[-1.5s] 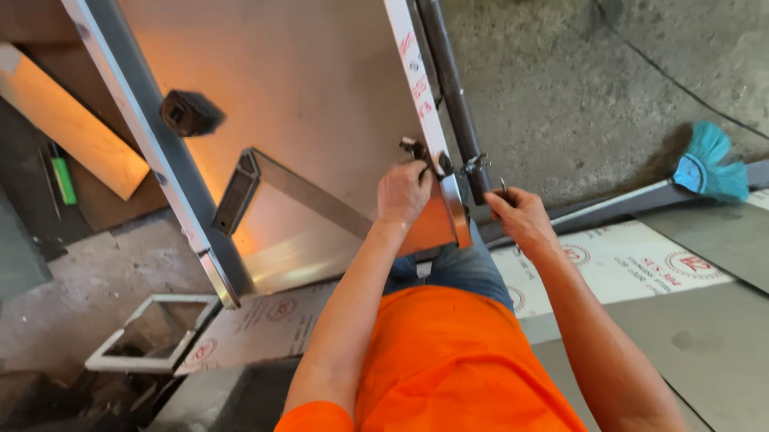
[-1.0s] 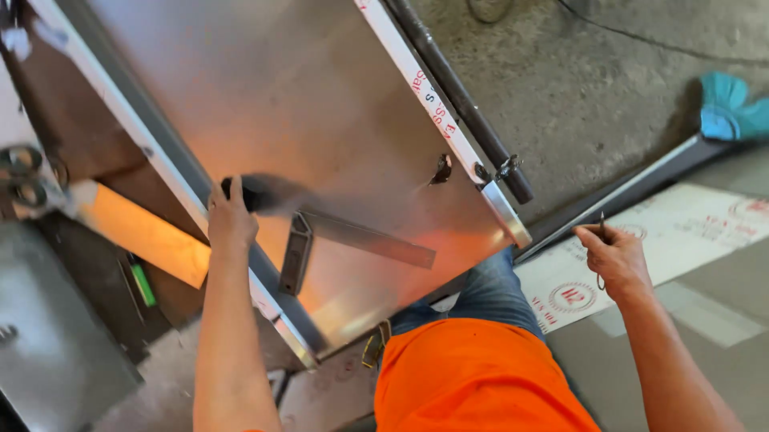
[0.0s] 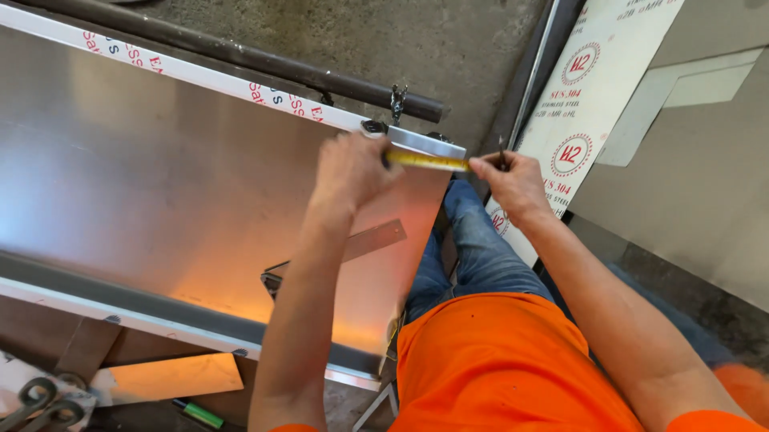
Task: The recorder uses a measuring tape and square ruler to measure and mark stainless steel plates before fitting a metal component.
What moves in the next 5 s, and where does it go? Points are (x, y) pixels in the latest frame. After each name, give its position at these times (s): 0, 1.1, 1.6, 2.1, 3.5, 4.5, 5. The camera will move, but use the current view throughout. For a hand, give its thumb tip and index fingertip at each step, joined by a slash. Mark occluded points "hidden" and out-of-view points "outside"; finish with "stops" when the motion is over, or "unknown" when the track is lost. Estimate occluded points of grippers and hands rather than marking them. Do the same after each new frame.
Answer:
black tape measure: (380, 152) (365, 126) (361, 130) (352, 133) (231, 244) (194, 239) (194, 239)
steel square ruler with black handle: (351, 247) (351, 247) (351, 247) (351, 247) (301, 273) (301, 242) (357, 178)
thin metal scriber: (501, 156) (430, 137) (427, 136) hidden hidden (413, 141) (450, 92)
left hand: (399, 167)/(384, 156) (389, 136)/(361, 122) (387, 135)/(361, 121) (377, 128)/(358, 120) (250, 225)/(210, 225) (335, 234)/(343, 224) (389, 187)/(386, 181)
right hand: (469, 166)/(473, 169) (415, 151)/(411, 144) (413, 149)/(412, 147) (414, 151)/(412, 145) (393, 249)/(388, 218) (399, 171)/(408, 170) (415, 143)/(410, 147)

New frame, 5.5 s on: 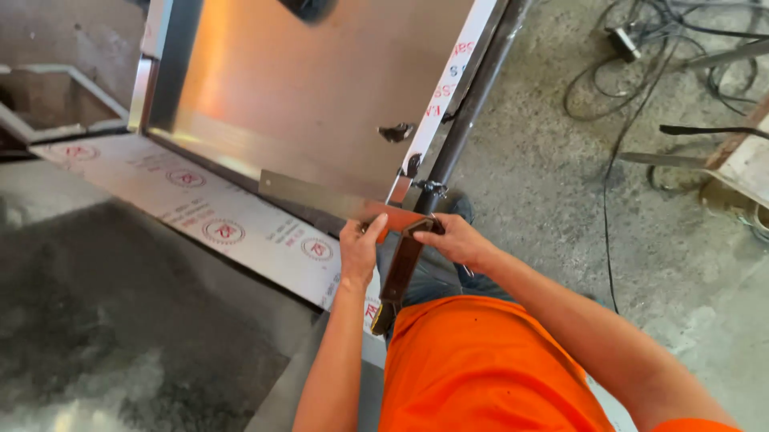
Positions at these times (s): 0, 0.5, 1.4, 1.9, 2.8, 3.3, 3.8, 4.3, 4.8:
steel square ruler with black handle: (373, 214) (371, 199) (374, 194) (370, 192) (362, 188) (354, 210) (393, 230) (399, 226) (402, 222)
thin metal scriber: (466, 266) (451, 256) (447, 255) (427, 193) (406, 188) (452, 222) (423, 228) (400, 245) (398, 248)
left hand: (383, 216)/(383, 207) (379, 198)/(379, 198) (388, 196)/(384, 200) (390, 196)/(384, 201) (390, 195)/(385, 198) (392, 210)/(385, 210) (405, 212)/(397, 211) (412, 214)/(402, 218) (416, 212)/(404, 213)
right hand: (417, 232)/(412, 229) (407, 218)/(405, 222) (410, 214)/(408, 216) (437, 204)/(434, 197) (412, 190)/(425, 195) (440, 224)/(445, 225) (414, 233)/(411, 241) (398, 212)/(395, 221) (401, 212)/(394, 221)

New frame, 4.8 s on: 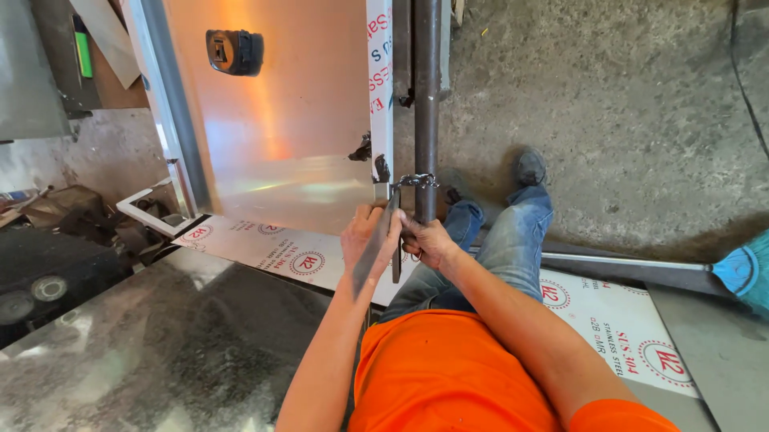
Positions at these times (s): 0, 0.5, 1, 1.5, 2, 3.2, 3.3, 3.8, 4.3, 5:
steel square ruler with black handle: (382, 230) (378, 232) (377, 230) (378, 232) (380, 232) (385, 238) (386, 233) (384, 240) (376, 306) (287, 235)
thin metal scriber: (413, 248) (413, 250) (413, 248) (415, 249) hidden (401, 212) (417, 192) (400, 218) (504, 233) (375, 190)
left hand: (396, 215)/(386, 218) (395, 215)/(388, 221) (394, 213)/(388, 221) (394, 217)/(388, 223) (393, 214)/(387, 222) (393, 214)/(389, 220) (394, 217)/(388, 220) (394, 219)/(390, 216) (385, 296)/(377, 297) (276, 234)/(305, 252)
right hand: (404, 212)/(402, 223) (402, 214)/(400, 224) (402, 214)/(402, 224) (403, 214)/(402, 223) (460, 229)/(462, 220) (410, 208)/(427, 212) (413, 205)/(430, 208) (401, 213)/(413, 212) (503, 248)/(521, 250) (341, 220)/(344, 218)

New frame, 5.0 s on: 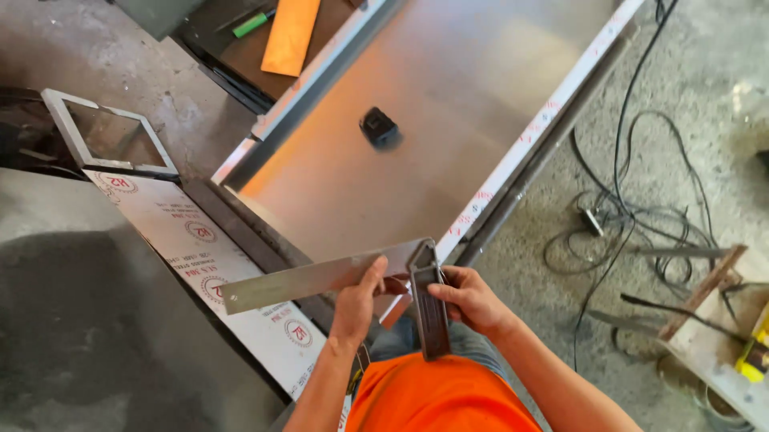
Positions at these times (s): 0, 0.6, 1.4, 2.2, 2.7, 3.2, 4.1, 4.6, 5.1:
steel square ruler with black handle: (379, 266) (477, 82) (459, 90) (459, 90) (459, 90) (459, 90) (459, 90) hidden hidden
thin metal scriber: (447, 278) (492, 133) (491, 76) (491, 76) (491, 76) (491, 76) hidden hidden hidden
large stainless steel panel with folded edges: (421, 132) (432, 90) (404, 138) (365, 169) (377, 138) (359, 133) (361, 152) (359, 159) (355, 165)
left hand: (378, 261)/(383, 287) (410, 295)/(393, 288) (427, 282)/(402, 292) (380, 257)/(363, 264) (290, 251)/(283, 257) (296, 209)/(262, 188) (386, 273)/(379, 261) (382, 275)/(373, 263) (370, 278)/(365, 281)
right hand: (433, 284)/(424, 283) (490, 103)/(494, 108) (523, 256)/(520, 259) (512, 333)/(510, 335) (499, 237)/(498, 246) (448, 256)/(473, 240) (471, 291)/(487, 273) (520, 416)/(515, 419) (523, 373)/(518, 374)

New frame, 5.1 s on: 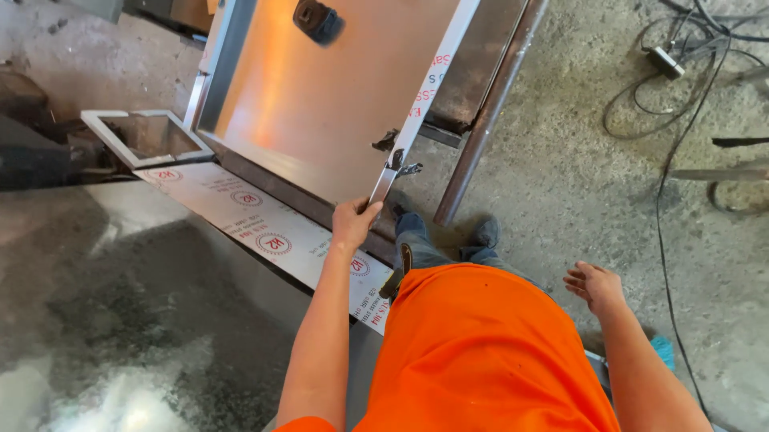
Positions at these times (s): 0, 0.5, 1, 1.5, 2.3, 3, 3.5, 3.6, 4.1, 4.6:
large stainless steel panel with folded edges: (324, 90) (327, 108) (340, 110) (337, 110) (347, 110) (349, 112) (339, 108) (338, 103) (342, 109) (345, 111)
left hand: (379, 203)/(377, 208) (377, 204)/(372, 200) (317, 190)/(312, 209) (319, 187)/(318, 202) (305, 178)/(301, 193) (307, 176)/(273, 145) (310, 177)/(277, 146) (316, 179)/(282, 145) (323, 183)/(290, 143) (325, 187)/(290, 143)
right hand: (581, 263)/(576, 265) (575, 276)/(573, 278) (515, 208)/(510, 220) (465, 197)/(470, 218) (462, 197)/(463, 213) (457, 197)/(460, 214) (458, 199)/(462, 217) (459, 198)/(464, 217) (449, 189)/(454, 202) (451, 189)/(457, 201)

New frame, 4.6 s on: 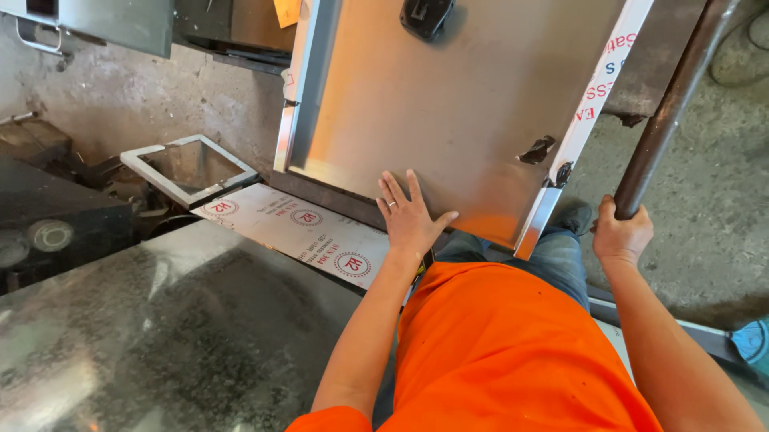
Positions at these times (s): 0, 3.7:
large stainless steel panel with folded edges: (439, 114) outside
left hand: (456, 215)/(406, 170) outside
right hand: (609, 195)/(614, 207) outside

